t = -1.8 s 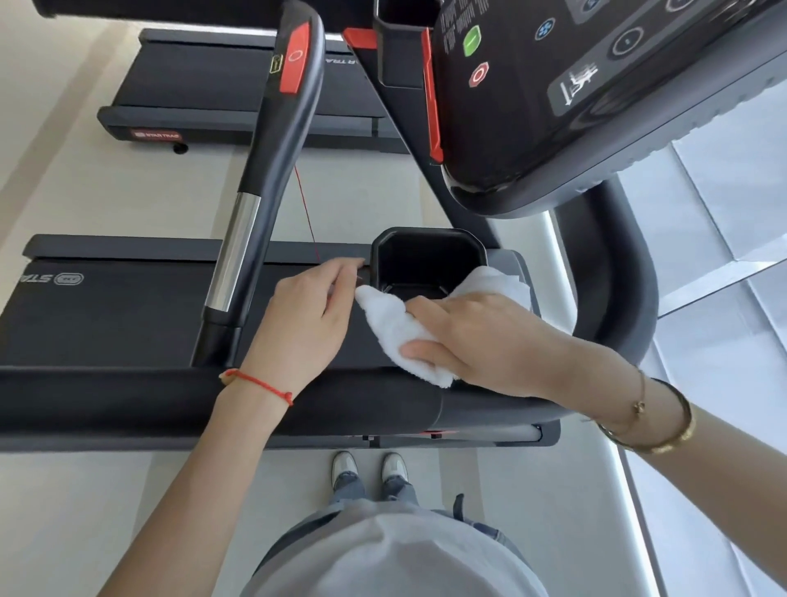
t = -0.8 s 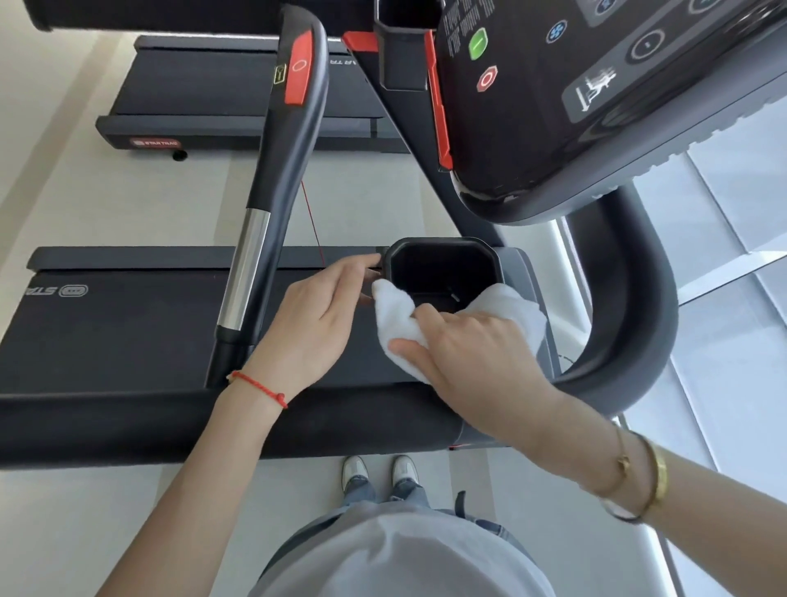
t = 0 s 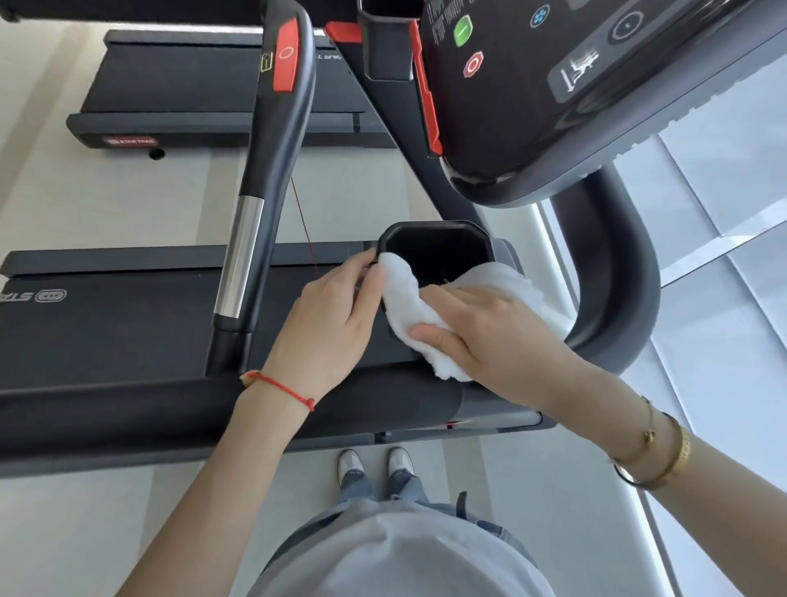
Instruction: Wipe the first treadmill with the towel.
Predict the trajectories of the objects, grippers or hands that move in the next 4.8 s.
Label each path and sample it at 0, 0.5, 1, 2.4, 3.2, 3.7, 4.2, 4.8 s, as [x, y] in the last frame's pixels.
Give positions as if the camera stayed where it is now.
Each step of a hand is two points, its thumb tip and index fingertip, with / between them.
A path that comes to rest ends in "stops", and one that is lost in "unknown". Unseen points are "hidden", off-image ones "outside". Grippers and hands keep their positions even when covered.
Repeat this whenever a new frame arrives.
white towel: [453, 310] [464, 287] [457, 266] [447, 256] [440, 256] [431, 259] [476, 286] [468, 270]
left hand: [374, 264]/[387, 255] [385, 271]/[384, 243] [388, 273]/[384, 251] [389, 274]/[391, 262] [389, 272]/[391, 271] [388, 273]/[393, 271] [389, 271]/[391, 267] [388, 272]/[390, 274]
right hand: [418, 317]/[441, 321] [452, 306]/[501, 254] [460, 268]/[469, 203] [443, 246]/[447, 213] [415, 246]/[405, 205] [399, 244]/[395, 205] [456, 265]/[485, 257] [450, 240]/[476, 234]

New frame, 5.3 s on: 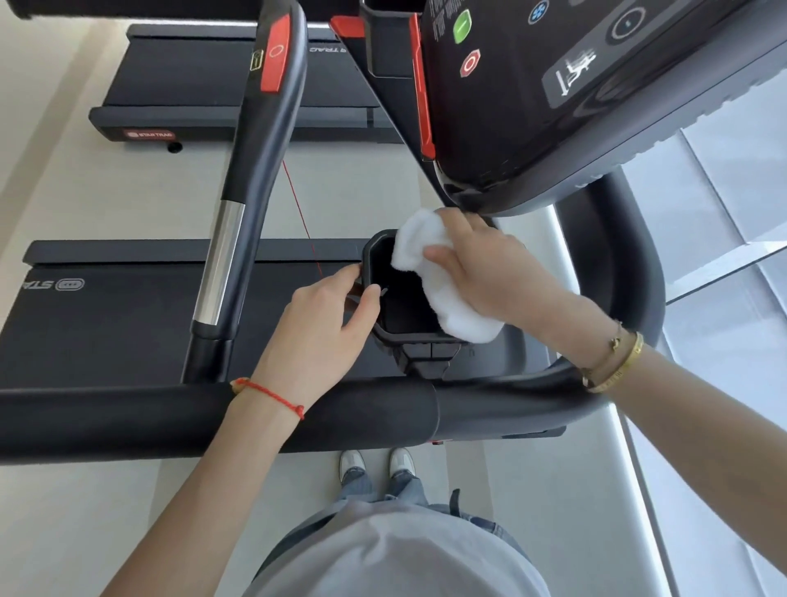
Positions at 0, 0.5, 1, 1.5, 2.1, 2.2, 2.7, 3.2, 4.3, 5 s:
white towel: [445, 273] [431, 270] [438, 272] [457, 281] [445, 277] [433, 274] [439, 275] [426, 271] [476, 322] [443, 342]
left hand: [375, 283]/[377, 283] [373, 283]/[380, 279] [374, 283]/[379, 279] [375, 283]/[376, 276] [372, 284]/[372, 285] [372, 283]/[372, 287] [374, 282]/[379, 278] [373, 282]/[373, 289] [373, 280]/[374, 282] [338, 282]/[362, 275]
right hand: [427, 246]/[441, 214] [413, 248]/[415, 215] [428, 243]/[433, 213] [466, 250]/[475, 259] [433, 251]/[439, 213] [416, 244]/[416, 211] [432, 262]/[429, 224] [404, 240]/[398, 212] [485, 322]/[476, 266] [432, 354]/[437, 330]

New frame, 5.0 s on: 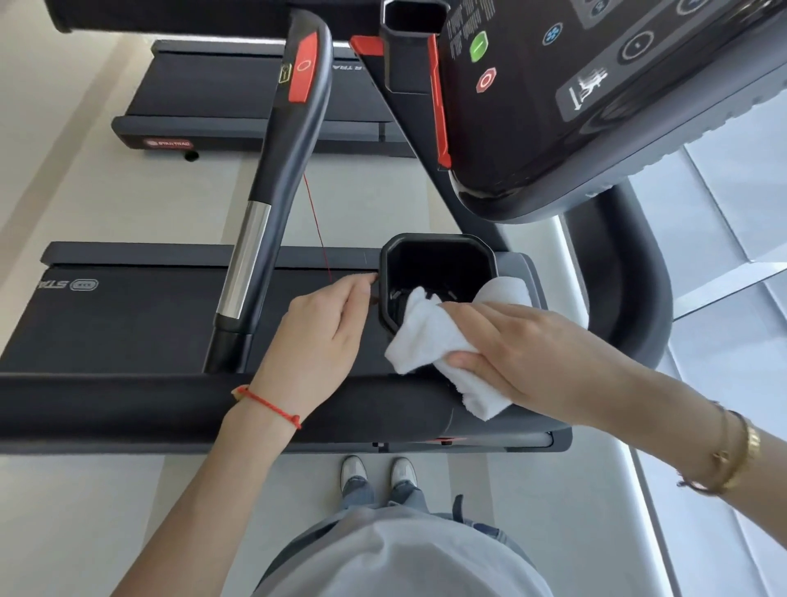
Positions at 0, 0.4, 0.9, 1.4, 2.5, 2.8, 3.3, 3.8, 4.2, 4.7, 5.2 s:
white towel: [457, 342] [431, 326] [426, 325] [475, 316] [448, 275] [434, 272] [431, 274] [439, 276] [459, 279] [470, 292] [480, 311]
left hand: [358, 282]/[379, 277] [347, 297]/[368, 279] [351, 293]/[370, 274] [392, 282]/[382, 245] [391, 286]/[388, 247] [392, 287]/[388, 255] [391, 283]/[387, 252] [390, 283]/[385, 245] [391, 284]/[390, 245] stops
right hand: [447, 352]/[451, 331] [386, 305]/[406, 314] [411, 337]/[420, 330] [478, 333]/[500, 272] [444, 284]/[449, 220] [408, 262]/[396, 222] [403, 263]/[398, 225] [414, 257]/[413, 215] [453, 264]/[467, 221] [466, 271]/[484, 261] [475, 299]/[497, 297]

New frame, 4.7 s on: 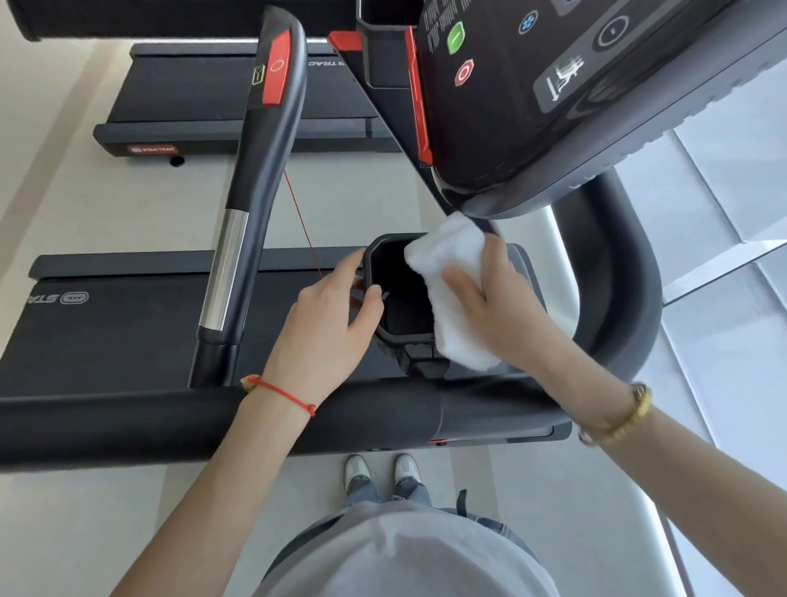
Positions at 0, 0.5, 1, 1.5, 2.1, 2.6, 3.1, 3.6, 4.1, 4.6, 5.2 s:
white towel: [457, 289] [467, 309] [453, 273] [421, 273] [417, 273] [431, 273] [453, 273] [454, 333] [452, 336] [463, 377] [330, 395]
left hand: [375, 284]/[374, 246] [376, 284]/[375, 246] [376, 286]/[377, 248] [377, 286]/[372, 254] [378, 285]/[371, 250] [376, 286]/[372, 244] [377, 285]/[378, 247] [375, 283]/[373, 245] [373, 284]/[371, 246] [344, 318]/[349, 281] [188, 382]/[208, 378]
right hand: [452, 269]/[470, 257] [461, 296]/[483, 293] [445, 250]/[465, 247] [398, 257]/[384, 224] [390, 257]/[380, 219] [416, 258]/[408, 219] [450, 255]/[466, 250] [445, 335]/[421, 297] [433, 342]/[434, 317] [460, 396]/[426, 354] [256, 422]/[293, 364]

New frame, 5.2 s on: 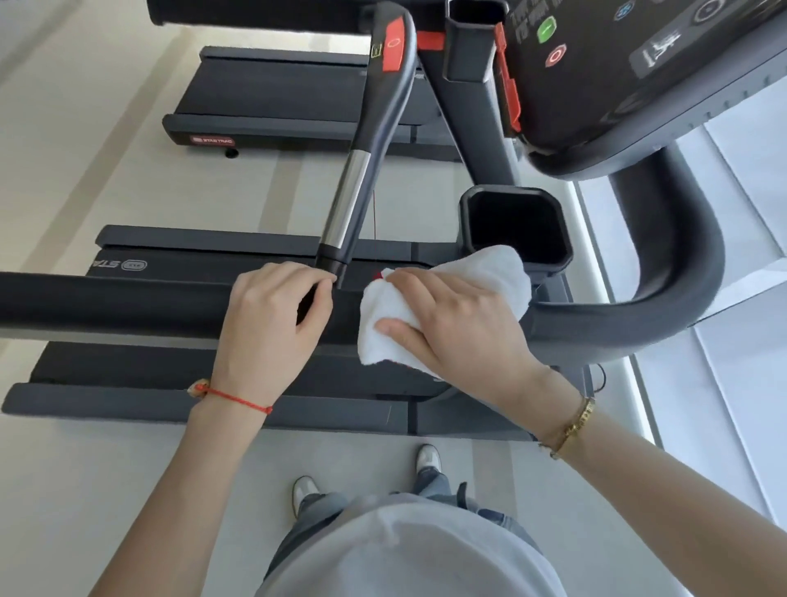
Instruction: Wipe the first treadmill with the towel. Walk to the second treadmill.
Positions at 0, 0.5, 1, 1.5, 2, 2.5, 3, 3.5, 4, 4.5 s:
white towel: [437, 305] [260, 303] [200, 296] [80, 290] outside outside outside outside outside outside
left hand: [318, 284]/[329, 287] [157, 282]/[179, 285] [84, 271]/[112, 276] outside/[6, 269] outside outside outside outside outside outside
right hand: [381, 315]/[400, 283] [186, 291]/[243, 275] [131, 277]/[197, 271] outside/[65, 257] outside outside outside outside outside outside

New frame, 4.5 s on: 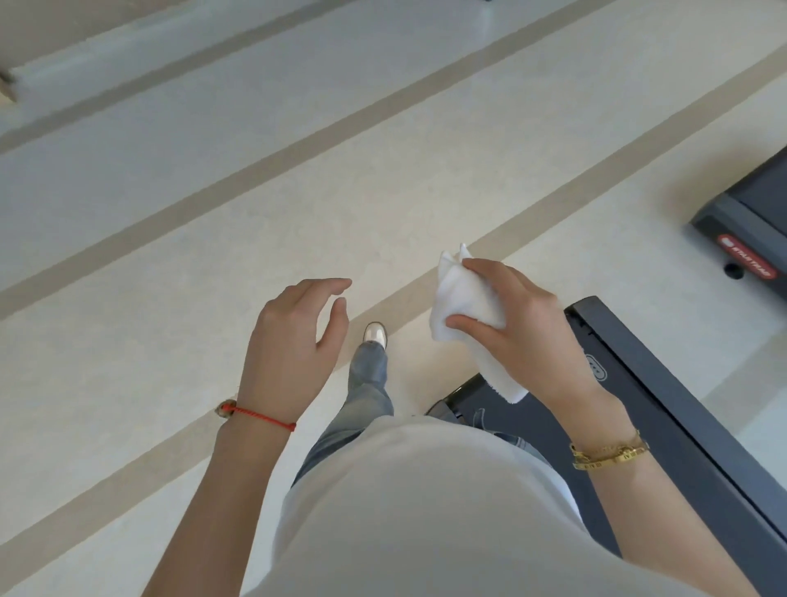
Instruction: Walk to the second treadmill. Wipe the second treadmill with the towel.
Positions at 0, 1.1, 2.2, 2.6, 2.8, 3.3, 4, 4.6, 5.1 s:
white towel: [472, 318] [680, 99] outside outside outside outside hidden outside outside
left hand: [335, 304]/[346, 287] [627, 29]/[638, 33] outside outside outside outside outside unknown
right hand: [451, 319]/[467, 265] [664, 89]/[711, 76] outside outside outside outside unknown

